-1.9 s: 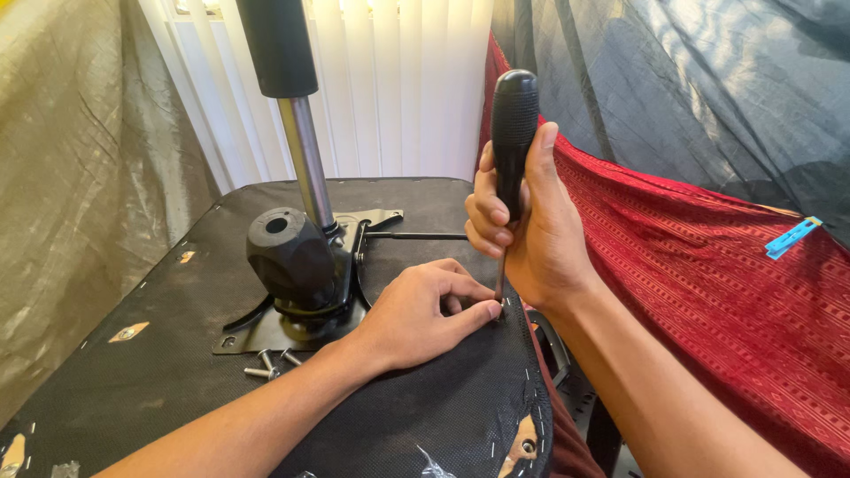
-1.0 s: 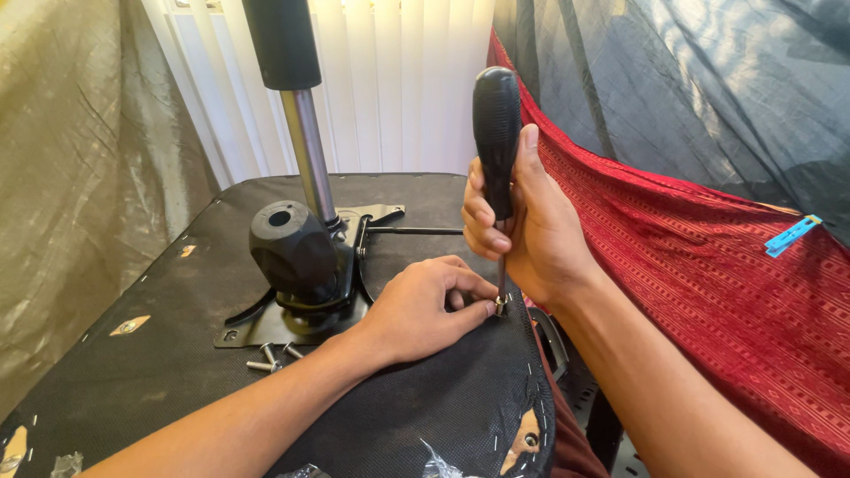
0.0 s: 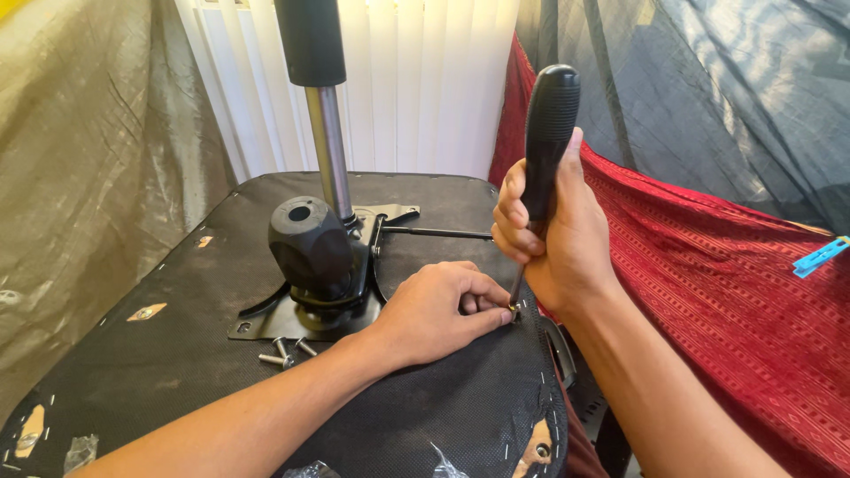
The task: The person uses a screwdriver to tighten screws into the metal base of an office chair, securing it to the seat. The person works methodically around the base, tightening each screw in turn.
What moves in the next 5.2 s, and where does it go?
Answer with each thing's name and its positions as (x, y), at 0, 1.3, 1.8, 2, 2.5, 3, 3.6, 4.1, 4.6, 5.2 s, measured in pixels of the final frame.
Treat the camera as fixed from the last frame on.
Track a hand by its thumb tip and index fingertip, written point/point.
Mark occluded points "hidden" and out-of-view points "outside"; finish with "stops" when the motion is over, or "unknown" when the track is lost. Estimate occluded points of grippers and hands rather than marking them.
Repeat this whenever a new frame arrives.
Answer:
black-handled screwdriver: (543, 170) (552, 169) (547, 166) (551, 165) (555, 166) (552, 167) (555, 158) (553, 160) (561, 161) (571, 162)
left hand: (506, 319)/(505, 303) (506, 317)/(505, 303) (511, 316)/(505, 302) (511, 316)/(505, 299) (506, 313)/(509, 293) (508, 313)/(511, 294) (509, 315)/(514, 290) (508, 313)/(509, 296) (487, 303)/(503, 286) (495, 311)/(506, 299)
right hand: (589, 128)/(514, 185) (617, 129)/(531, 183) (603, 129)/(525, 187) (610, 128)/(525, 185) (618, 138)/(526, 172) (611, 138)/(528, 178) (612, 123)/(527, 169) (619, 129)/(519, 174) (613, 135)/(526, 177) (637, 123)/(537, 163)

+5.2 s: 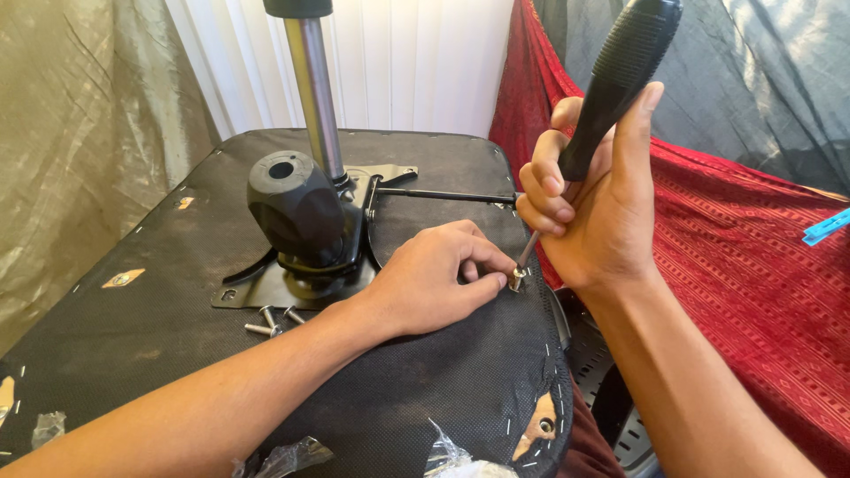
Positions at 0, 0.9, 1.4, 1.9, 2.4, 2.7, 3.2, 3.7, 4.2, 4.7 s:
black-handled screwdriver: (595, 122) (579, 117) (584, 119) (581, 114) (576, 117) (581, 118) (585, 117) (589, 122) (596, 121) (600, 119)
silver screw: (518, 275) (518, 275) (519, 275) (520, 275) (521, 274) (523, 274) (523, 275) (523, 273) (534, 278) (535, 277)
left hand: (500, 283)/(512, 270) (507, 285)/(512, 273) (485, 269)/(504, 257) (500, 282)/(513, 273) (516, 288)/(519, 274) (520, 289)/(517, 274) (525, 289)/(508, 279) (542, 287)/(502, 282) (530, 289)/(531, 273) (533, 285)/(545, 273)
right hand: (674, 78)/(558, 122) (648, 75)/(545, 139) (653, 68)/(536, 126) (656, 65)/(538, 124) (654, 67)/(539, 140) (658, 61)/(542, 135) (649, 69)/(547, 129) (649, 75)/(555, 136) (695, 52)/(556, 125) (705, 46)/(562, 122)

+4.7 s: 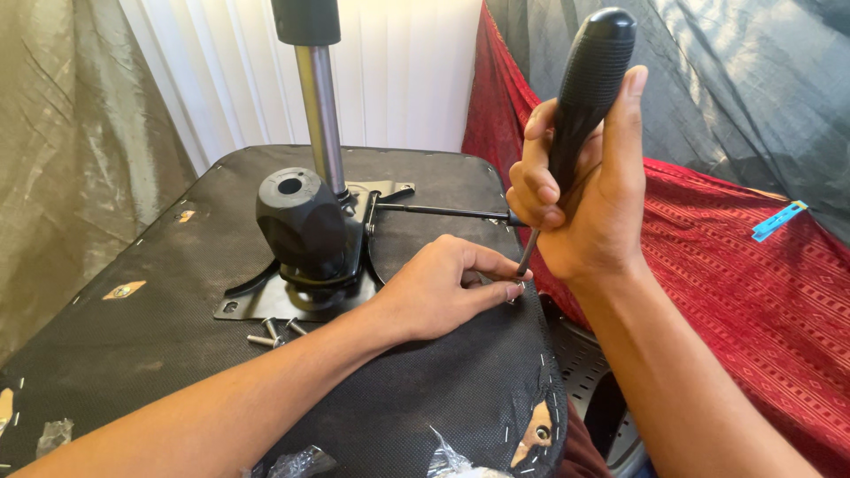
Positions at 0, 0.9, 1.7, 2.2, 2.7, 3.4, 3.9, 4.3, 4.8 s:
black-handled screwdriver: (571, 133) (562, 136) (560, 140) (554, 147) (562, 143) (546, 146) (553, 161) (529, 181) (479, 212)
silver screw: (518, 281) (513, 287) (522, 282) (517, 286) (522, 284) (519, 284) (510, 281) (513, 270) (319, 327)
left hand: (516, 289)/(527, 277) (516, 296)/(525, 280) (528, 284)/(520, 278) (520, 282)/(512, 269) (525, 292)/(511, 283) (525, 301)/(510, 292) (510, 296)/(513, 284) (517, 284)/(507, 270) (306, 341)/(330, 320)
right hand: (659, 67)/(537, 135) (648, 71)/(528, 144) (639, 79)/(525, 144) (627, 82)/(529, 143) (644, 76)/(531, 128) (630, 86)/(506, 132) (623, 95)/(519, 154) (564, 127)/(498, 183) (487, 177)/(464, 237)

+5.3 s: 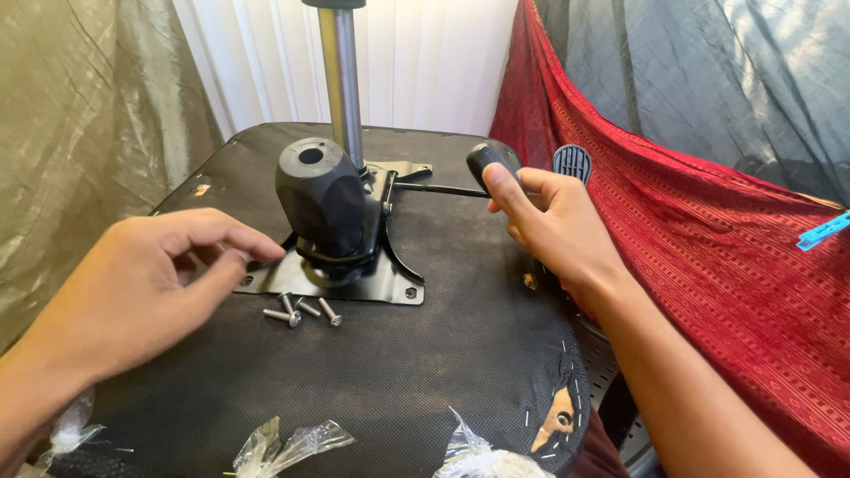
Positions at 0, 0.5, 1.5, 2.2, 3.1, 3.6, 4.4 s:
black-handled screwdriver: (505, 179) (606, 121) (620, 174) (580, 175) (530, 168) (580, 218) (553, 208)
office chair seat with metal base: (343, 270) (339, 265) (342, 254) (351, 242) (351, 228) (363, 248) (371, 258)
left hand: (242, 260)/(264, 255) (208, 255)/(173, 222) (233, 198)/(208, 169) (264, 163)/(264, 114) (200, 211)/(149, 186) (229, 184)/(210, 149) (225, 195)/(175, 158)
right hand: (493, 171)/(497, 219) (553, 110)/(563, 135) (568, 194)/(612, 206) (543, 207)/(568, 217) (510, 176)/(529, 183) (549, 235)/(585, 244) (529, 218)/(563, 221)

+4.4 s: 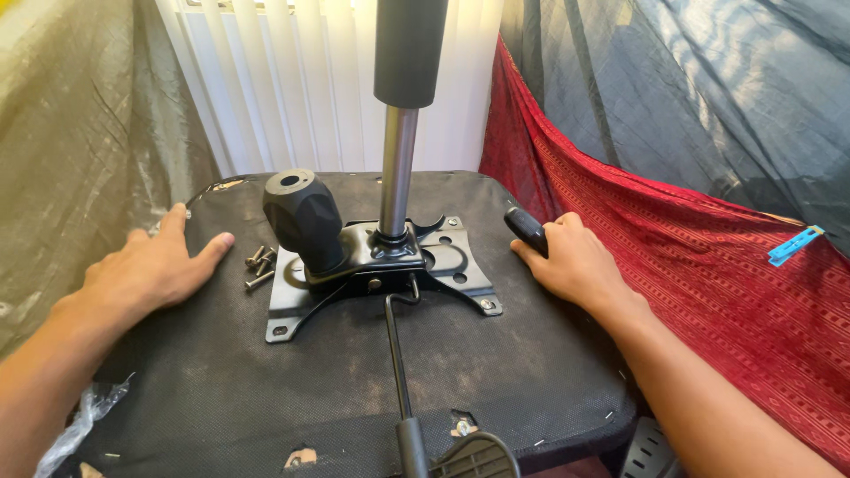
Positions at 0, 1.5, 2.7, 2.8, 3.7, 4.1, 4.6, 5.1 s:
black-handled screwdriver: (535, 236) (527, 219) (507, 199) (507, 202) (521, 235) (532, 255) (538, 257) (522, 277)
left hand: (225, 238)/(175, 206) (233, 230)/(186, 205) (401, 268)/(390, 291) (423, 269)/(432, 274) (475, 349)/(470, 356) (479, 366)/(477, 369) (473, 372)/(477, 373) (469, 380)/(473, 376)
right hand: (514, 246)/(545, 247) (509, 229)/(538, 231) (514, 145)/(485, 175) (535, 136)/(483, 168) (586, 157)/(516, 239) (584, 188)/(518, 247) (591, 204)/(518, 245) (565, 237)/(502, 266)

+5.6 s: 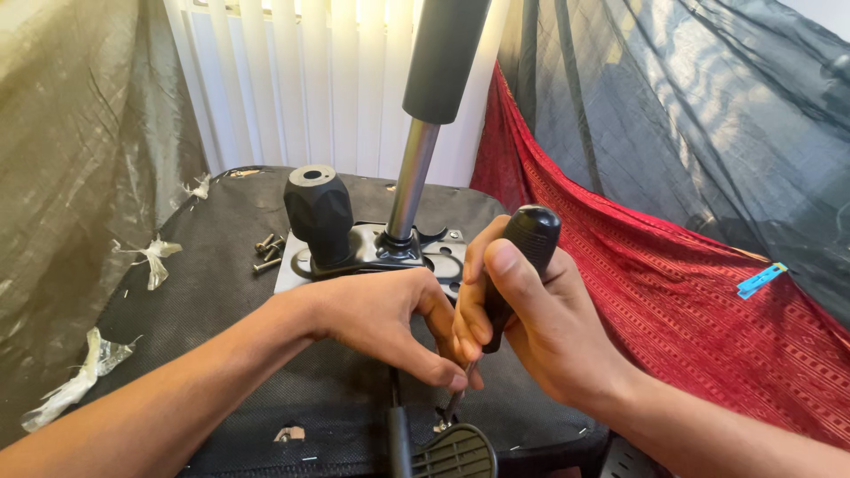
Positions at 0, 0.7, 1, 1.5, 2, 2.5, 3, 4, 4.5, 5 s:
black-handled screwdriver: (505, 295) (486, 288) (517, 219) (518, 265) (512, 271) (487, 289) (434, 244) (424, 248) (405, 260) (382, 264)
office chair seat with metal base: (365, 285) (365, 285) (365, 285) (374, 285) (369, 269) (357, 262) (358, 276) stops
left hand: (454, 384)/(462, 384) (457, 382)/(459, 369) (417, 292)/(425, 283) (229, 303)/(162, 258) (234, 256)/(189, 224) (236, 223)/(224, 191) (255, 224)/(240, 226) (401, 327)/(407, 313) (379, 343)/(384, 334) (359, 349)/(367, 344)
right hand: (507, 243)/(477, 275) (471, 256)/(447, 268) (478, 204)/(477, 222) (494, 275)/(515, 258) (489, 274)/(507, 271) (466, 293)/(491, 283) (393, 246)/(413, 234) (468, 183)/(405, 207) (450, 192)/(382, 200) (420, 206)/(360, 202)

